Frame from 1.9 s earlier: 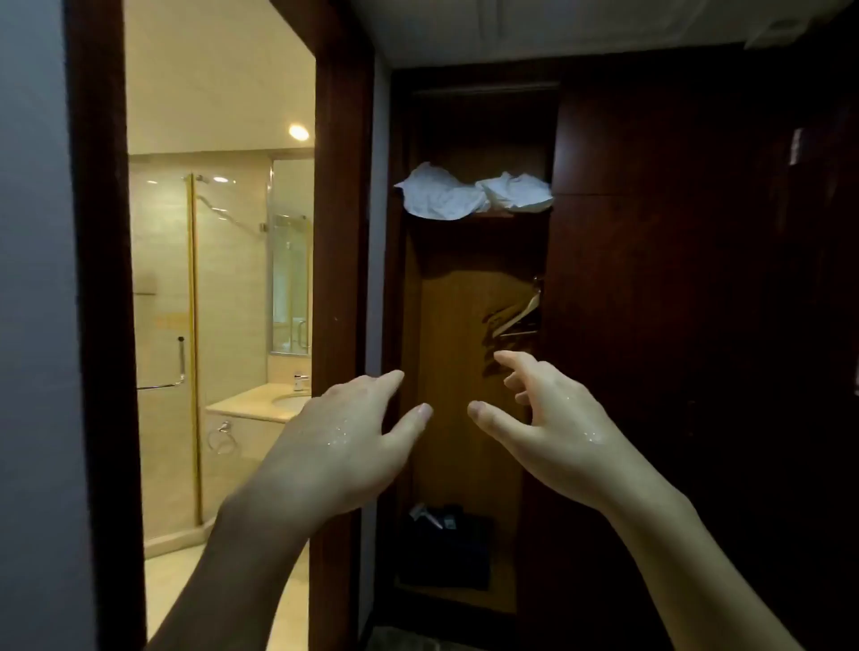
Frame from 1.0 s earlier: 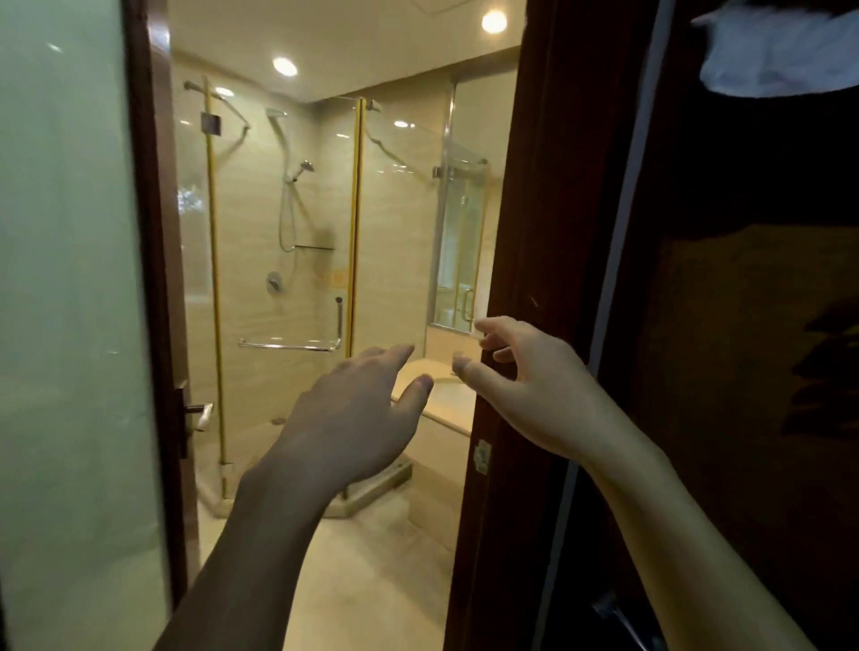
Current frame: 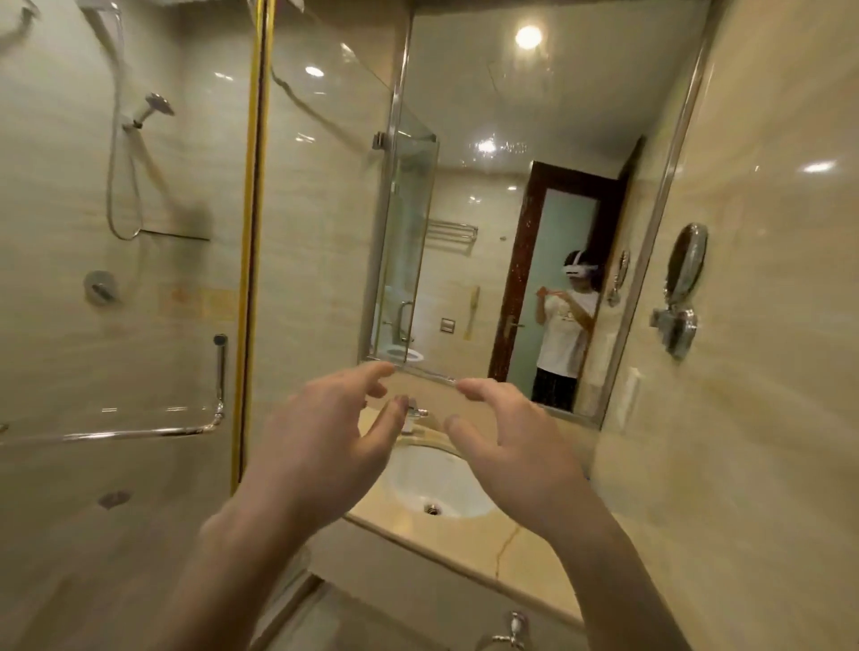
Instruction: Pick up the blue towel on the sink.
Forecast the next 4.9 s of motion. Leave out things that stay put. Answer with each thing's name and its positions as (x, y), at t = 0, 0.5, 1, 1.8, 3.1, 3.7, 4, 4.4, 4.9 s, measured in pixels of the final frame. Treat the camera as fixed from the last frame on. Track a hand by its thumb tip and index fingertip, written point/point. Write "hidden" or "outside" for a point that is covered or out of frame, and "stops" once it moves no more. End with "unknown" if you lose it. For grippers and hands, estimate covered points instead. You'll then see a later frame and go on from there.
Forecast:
blue towel: (555, 475) (555, 475) (555, 475) (555, 475) (540, 462) (525, 485) (522, 510) (521, 529) (533, 542)
left hand: (417, 394)/(403, 349) (450, 384)/(449, 368) (513, 389)/(513, 383) (538, 454)/(532, 458) (532, 440)/(539, 442) (517, 457)/(520, 459) (513, 481)/(517, 484) (517, 508)/(518, 505) (525, 523)/(530, 515)
right hand: (447, 406)/(451, 362) (499, 405)/(499, 386) (543, 407)/(549, 402) (564, 468)/(570, 477) (571, 451)/(561, 477) (537, 487)/(551, 481) (539, 509)/(546, 511) (523, 519)/(536, 531) (540, 539)/(552, 559)

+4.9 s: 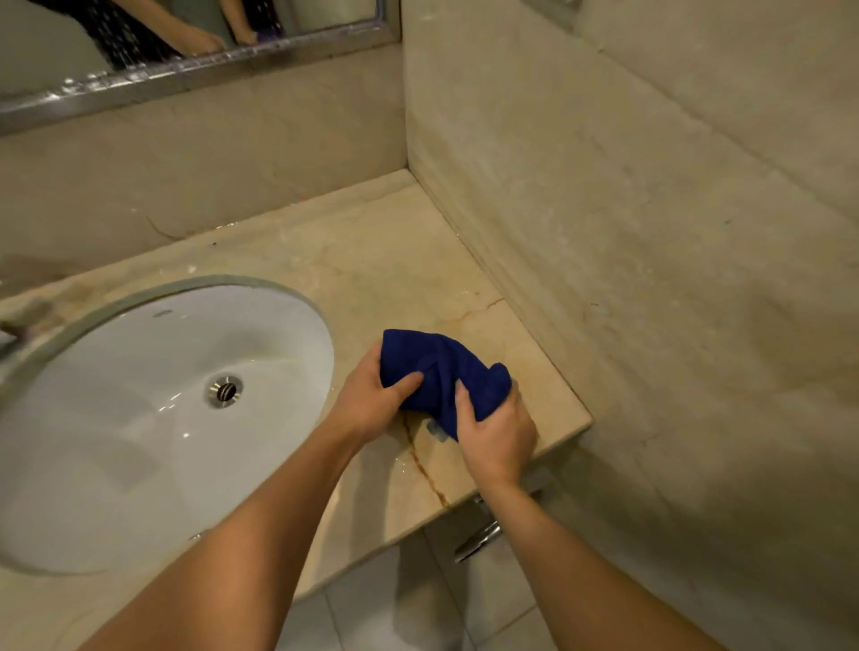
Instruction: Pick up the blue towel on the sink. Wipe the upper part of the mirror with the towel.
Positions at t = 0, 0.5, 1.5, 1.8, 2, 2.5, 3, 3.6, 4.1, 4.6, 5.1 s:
blue towel: (442, 376) (437, 359) (433, 365) (420, 341) (354, 260) outside hidden hidden hidden hidden hidden
left hand: (419, 369)/(409, 339) (412, 345)/(414, 327) (406, 340)/(418, 324) (382, 327)/(404, 312) (305, 246)/(322, 236) outside unknown
right hand: (462, 379)/(487, 380) (439, 368)/(480, 372) (442, 372)/(466, 387) (434, 349)/(467, 350) (372, 252)/(407, 252) outside unknown

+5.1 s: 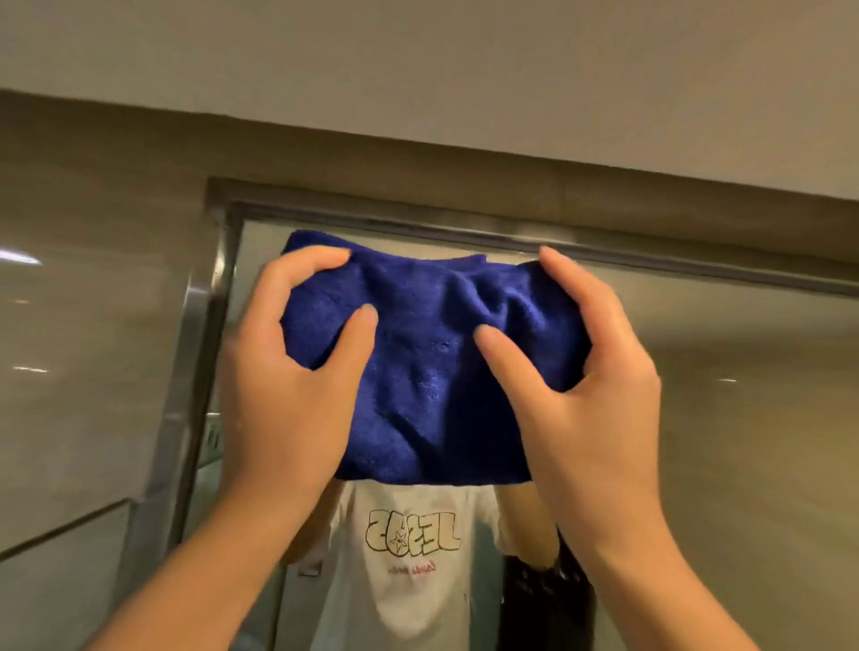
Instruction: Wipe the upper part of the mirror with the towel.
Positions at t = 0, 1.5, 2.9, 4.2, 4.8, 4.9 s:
blue towel: (432, 360) (292, 258) (422, 267) (584, 295) (742, 315) (685, 308)
left hand: (371, 312)/(352, 259) (250, 209)/(222, 175) (384, 218)/(364, 197) (561, 247)/(551, 228) (714, 262)/(715, 242) (661, 256)/(656, 240)
right hand: (479, 342)/(530, 264) (315, 228)/(322, 183) (445, 246)/(457, 214) (628, 247)/(630, 213) (768, 276)/(777, 249) (719, 267)/(724, 239)

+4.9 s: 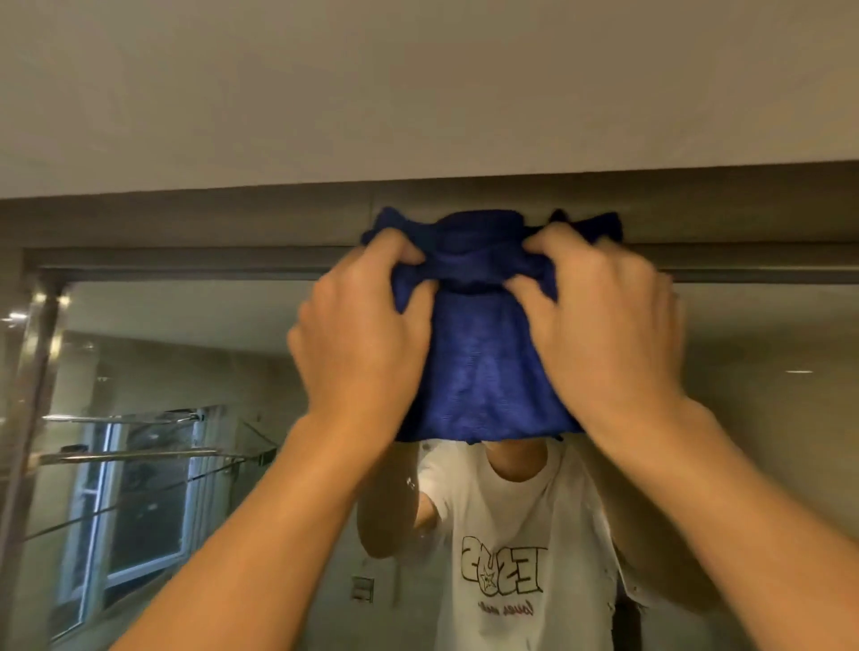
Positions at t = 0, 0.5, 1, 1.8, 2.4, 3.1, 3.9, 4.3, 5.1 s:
blue towel: (481, 326) (449, 320) (380, 320) (640, 331) (763, 340) outside outside outside outside
left hand: (433, 268)/(425, 251) (401, 266)/(383, 233) (329, 271)/(319, 250) (552, 258)/(565, 217) (735, 286)/(721, 248) outside outside outside outside
right hand: (509, 272)/(526, 235) (482, 263)/(493, 223) (414, 260)/(421, 219) (656, 284)/(675, 246) (825, 277)/(834, 234) outside outside outside outside

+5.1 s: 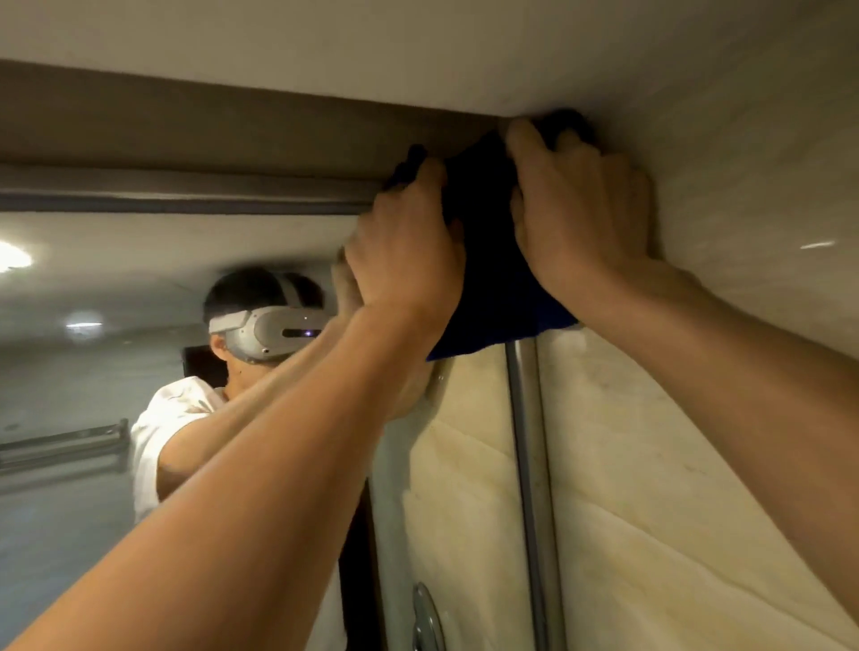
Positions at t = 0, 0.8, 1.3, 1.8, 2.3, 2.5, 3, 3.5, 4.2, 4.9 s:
blue towel: (489, 248) (528, 337) (518, 256) (521, 317) (521, 269) (524, 285) (528, 413) (522, 346) (525, 354) (537, 513)
left hand: (449, 208)/(441, 175) (521, 336)/(515, 317) (518, 260)/(494, 221) (531, 312)/(509, 287) (522, 287)/(492, 252) (522, 293)/(500, 276) (531, 419)/(509, 386) (522, 370)/(498, 326) (535, 366)/(496, 317) (555, 561)/(516, 489)
right hand: (525, 167)/(524, 119) (520, 285)/(518, 286) (519, 220)/(523, 212) (517, 280)/(518, 265) (529, 227)/(521, 214) (518, 238)/(515, 242) (530, 375)/(531, 355) (522, 296)/(523, 283) (531, 332)/(533, 305) (529, 507)/(541, 493)

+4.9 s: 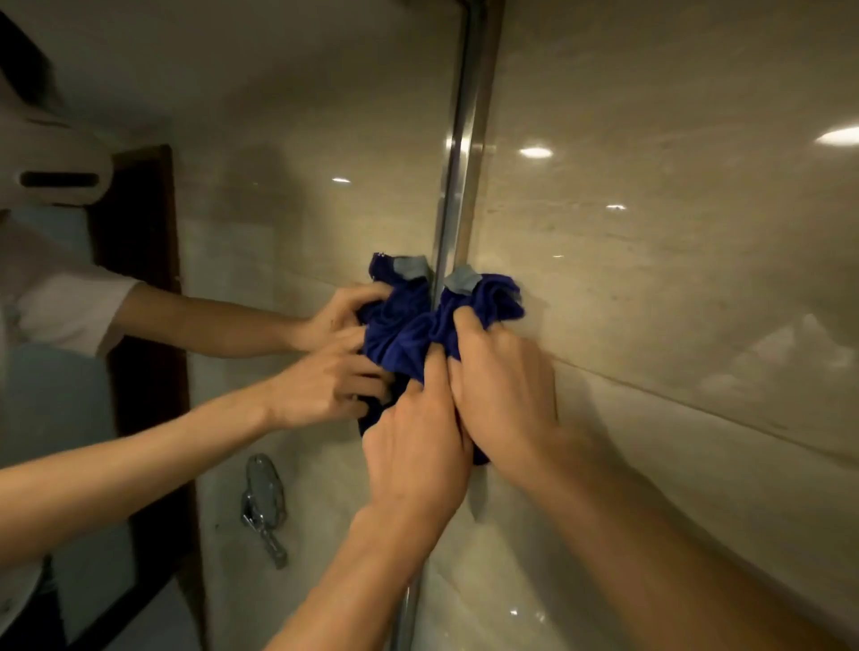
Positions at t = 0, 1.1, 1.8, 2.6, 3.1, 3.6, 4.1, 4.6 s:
blue towel: (450, 349) (449, 383) (448, 374) (437, 464) (415, 586) (438, 483) (432, 532) (420, 617)
left hand: (461, 389)/(431, 328) (469, 414)/(438, 373) (460, 398)/(441, 360) (429, 484)/(427, 460) (421, 606)/(418, 572) (435, 500)/(432, 467) (427, 544)/(428, 520) (418, 628)/(412, 581)
right hand: (443, 343)/(455, 332) (464, 362)/(454, 338) (457, 347)/(452, 322) (442, 432)/(440, 409) (424, 558)/(421, 538) (446, 462)/(443, 443) (439, 506)/(434, 488) (430, 586)/(423, 571)

